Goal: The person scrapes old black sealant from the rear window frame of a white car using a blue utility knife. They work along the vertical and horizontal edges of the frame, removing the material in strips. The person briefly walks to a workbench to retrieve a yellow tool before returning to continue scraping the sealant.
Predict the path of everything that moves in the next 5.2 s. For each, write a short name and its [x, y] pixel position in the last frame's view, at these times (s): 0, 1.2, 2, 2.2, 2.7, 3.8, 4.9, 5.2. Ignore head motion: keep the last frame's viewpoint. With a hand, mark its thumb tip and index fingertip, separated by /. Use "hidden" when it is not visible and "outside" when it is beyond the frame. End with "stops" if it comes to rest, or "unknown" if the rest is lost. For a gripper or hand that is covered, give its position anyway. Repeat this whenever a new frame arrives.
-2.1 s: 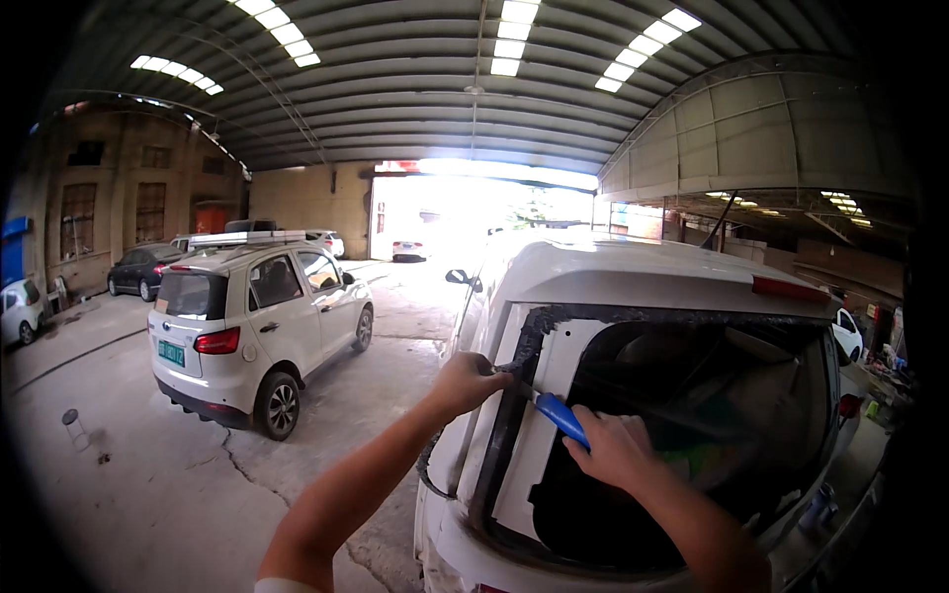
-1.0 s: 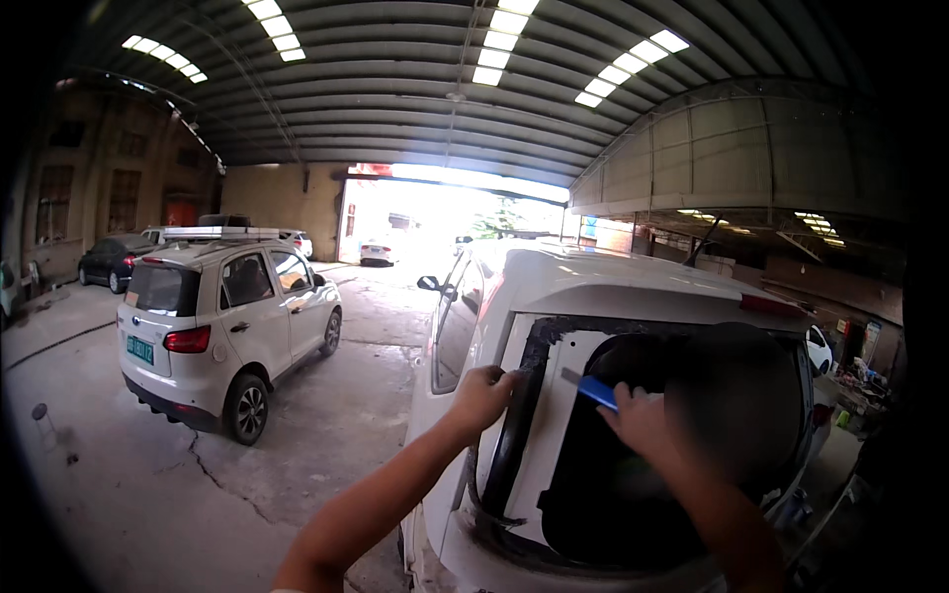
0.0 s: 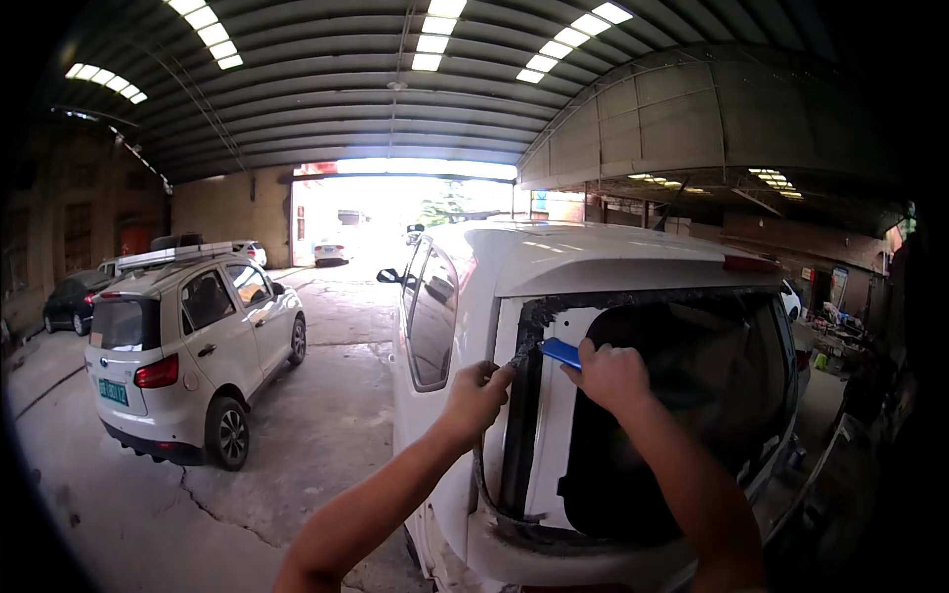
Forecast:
blue utility knife: [562, 353] [570, 360] [564, 352] [563, 354] [565, 361] [585, 353] [585, 372] [594, 370]
left hand: [514, 367]/[509, 379] [504, 373]/[502, 385] [517, 370]/[514, 381] [516, 369]/[515, 381] [518, 366]/[517, 380] [513, 371]/[514, 385] [527, 403]/[493, 381] [546, 383]/[509, 361]
right hand: [571, 367]/[595, 359] [576, 375]/[601, 375] [582, 364]/[591, 351] [588, 367]/[591, 350] [592, 373]/[597, 360] [614, 360]/[616, 363] [593, 389]/[603, 381] [599, 388]/[609, 376]

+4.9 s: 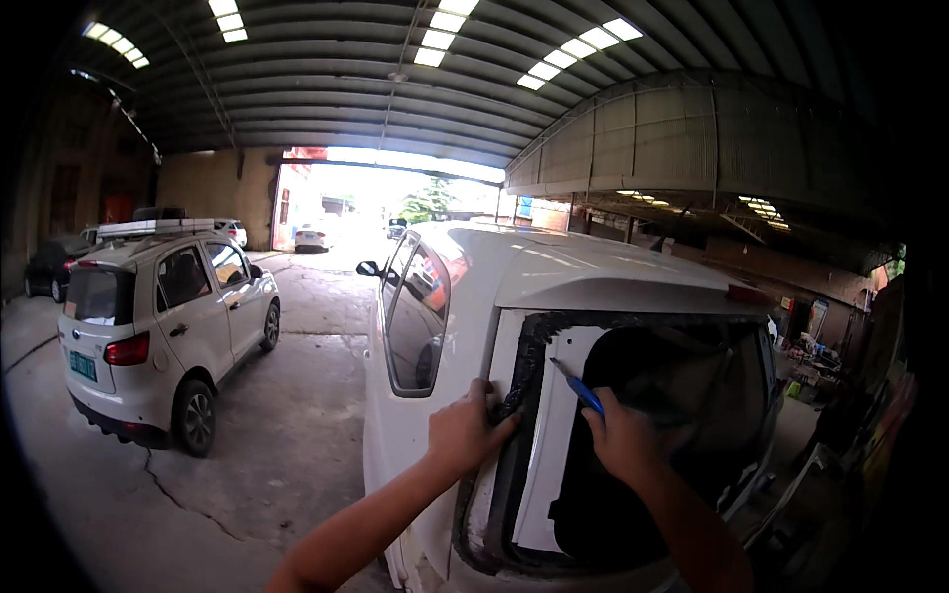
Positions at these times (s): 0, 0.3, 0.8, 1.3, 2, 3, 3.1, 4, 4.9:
blue utility knife: [584, 393] [593, 391] [613, 399] [574, 395] [542, 394] hidden hidden outside hidden
black sealant strip: [474, 477] [484, 473] [473, 459] [472, 456] [477, 424] [440, 433] hidden hidden hidden
left hand: [522, 421]/[486, 395] [544, 401]/[506, 376] [519, 378]/[510, 365] [515, 371]/[509, 368] [513, 366]/[504, 367] [436, 397]/[425, 381] [364, 416]/[381, 412] outside outside
right hand: [592, 410]/[602, 403] [599, 410]/[608, 397] [623, 420]/[626, 404] [587, 419]/[590, 379] [547, 421]/[557, 373] [745, 569]/[745, 555] outside outside unknown

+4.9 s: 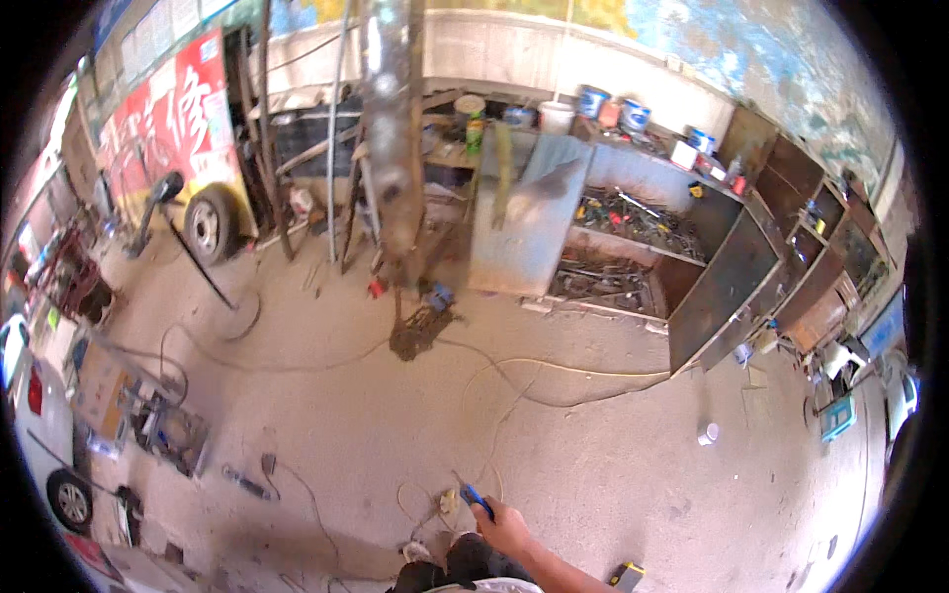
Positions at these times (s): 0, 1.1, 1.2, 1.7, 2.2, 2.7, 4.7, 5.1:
blue utility knife: [474, 500] [635, 275] [643, 258] [616, 137] [613, 142] [613, 142] hidden hidden
left hand: outside [447, 464]/[435, 462] [464, 433]/[454, 435] [501, 369]/[505, 377] [553, 367]/[558, 374] [577, 375]/[583, 382] [627, 416]/[630, 418] [604, 445]/[604, 451]
right hand: [475, 506]/[482, 511] [633, 270]/[631, 279] [642, 258]/[642, 267] [620, 143]/[621, 134] [610, 159]/[609, 155] [594, 248]/[597, 246] unknown

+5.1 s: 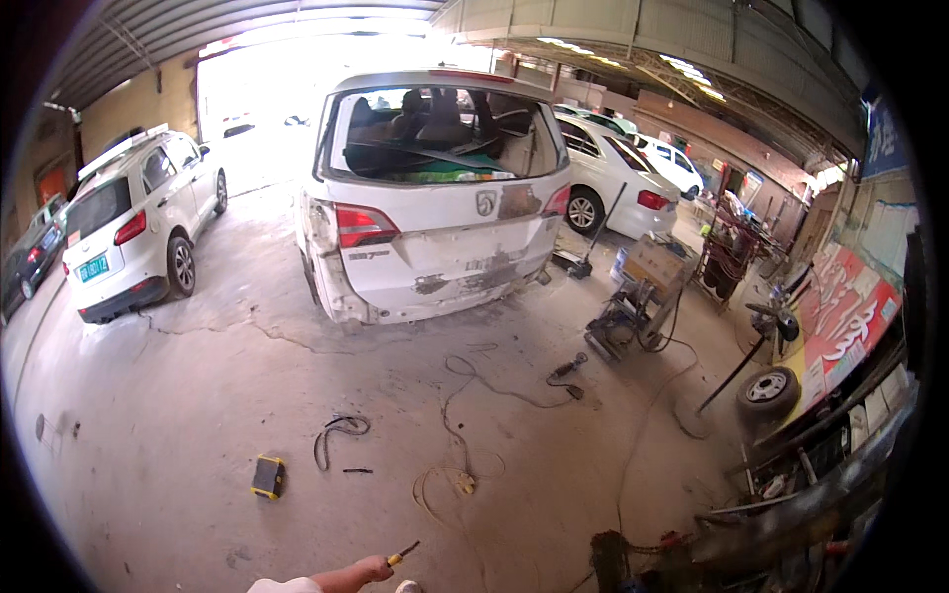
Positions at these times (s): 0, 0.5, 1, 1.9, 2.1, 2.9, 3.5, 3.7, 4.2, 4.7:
blue utility knife: hidden hidden [544, 321] [439, 167] [420, 156] [385, 161] [402, 144] hidden hidden hidden
yellow and green handled pliers: [397, 557] [325, 539] hidden hidden hidden [353, 389] hidden hidden hidden hidden
left hand: [390, 573]/[384, 572] [331, 554]/[329, 558] [361, 541]/[362, 547] [340, 395]/[344, 402] [351, 391]/[355, 398] [359, 381]/[363, 388] [325, 338]/[327, 343] [329, 339]/[331, 345] stops
right hand: outside [680, 459]/[665, 465] [552, 335]/[546, 348] [448, 194]/[454, 194] [428, 186]/[434, 181] [399, 194]/[396, 185] [416, 166]/[417, 166] [408, 165]/[405, 163] [399, 180]/[396, 173] [400, 171]/[399, 165]

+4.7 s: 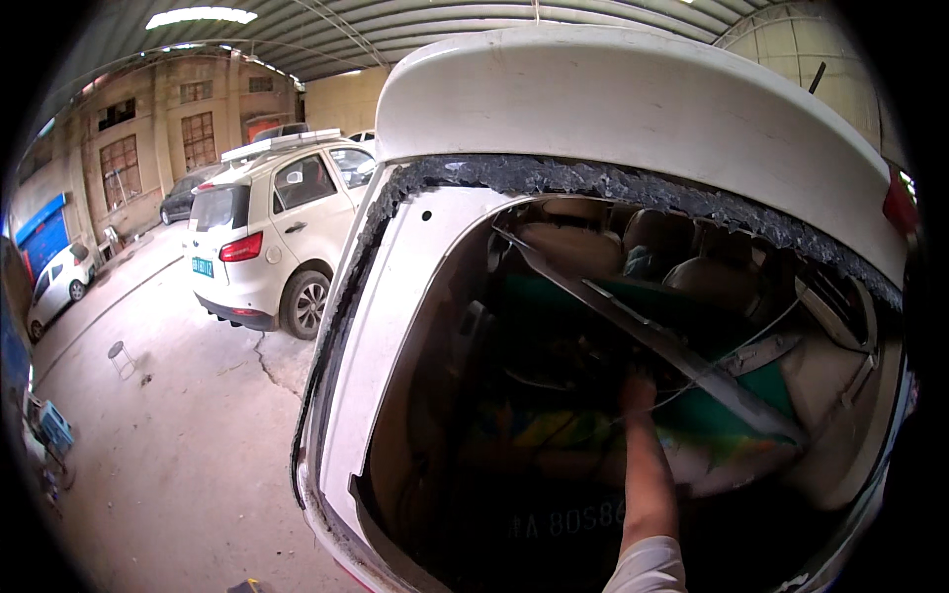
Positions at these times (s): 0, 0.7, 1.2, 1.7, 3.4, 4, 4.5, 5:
yellow and green handled pliers: hidden hidden [245, 573] [337, 539] [461, 301] [426, 332] [413, 316] [410, 304]
black sealant strip: [335, 329] [335, 329] [335, 329] [335, 329] [339, 363] [340, 370] [345, 371] [349, 379]
left hand: outside outside outside [329, 581]/[348, 543] [376, 253]/[358, 250] [371, 258]/[354, 252] [376, 259]/[361, 252] [386, 264]/[367, 260]
right hand: [624, 378]/[627, 360] [622, 377]/[621, 358] [664, 483]/[676, 454] outside [472, 347]/[507, 353] [446, 367]/[473, 397] [442, 352]/[456, 393] [426, 321]/[445, 357]

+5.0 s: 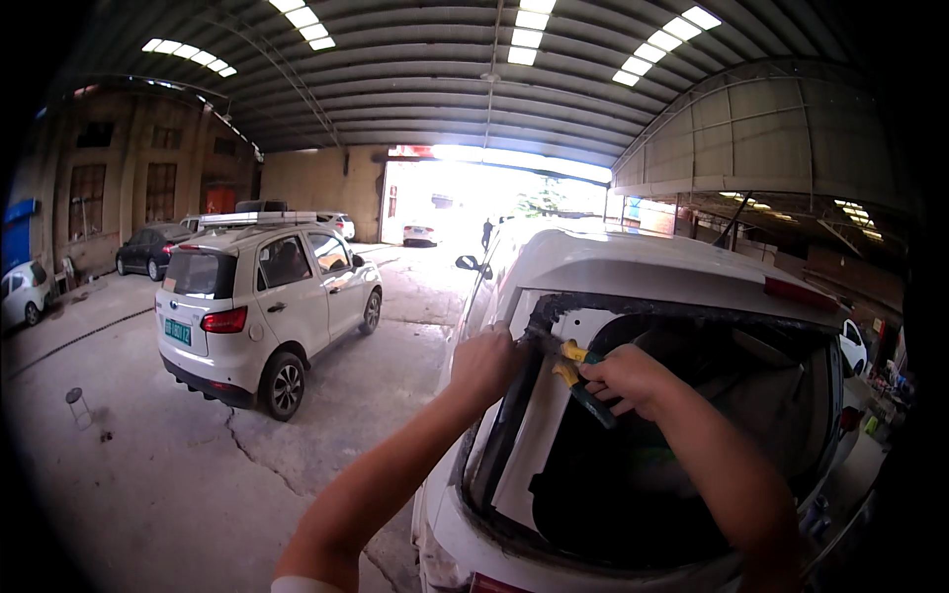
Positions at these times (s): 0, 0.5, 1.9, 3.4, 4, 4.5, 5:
yellow and green handled pliers: [569, 362] [569, 370] [556, 371] [523, 435] [527, 447] [517, 389] [494, 546]
black sealant strip: [474, 427] [479, 433] [503, 389] [501, 353] [507, 360] [502, 349] [457, 504]
left hand: [527, 345]/[499, 343] [527, 349]/[501, 344] [561, 345]/[580, 352] [537, 395]/[535, 395] [554, 397]/[559, 403] [541, 378]/[540, 388] [501, 568]/[509, 560]
right hand: [583, 368]/[589, 384] [586, 379]/[578, 386] [556, 396]/[578, 360] [518, 408]/[510, 409] [522, 419]/[514, 424] [506, 401]/[501, 398] [473, 568]/[488, 557]

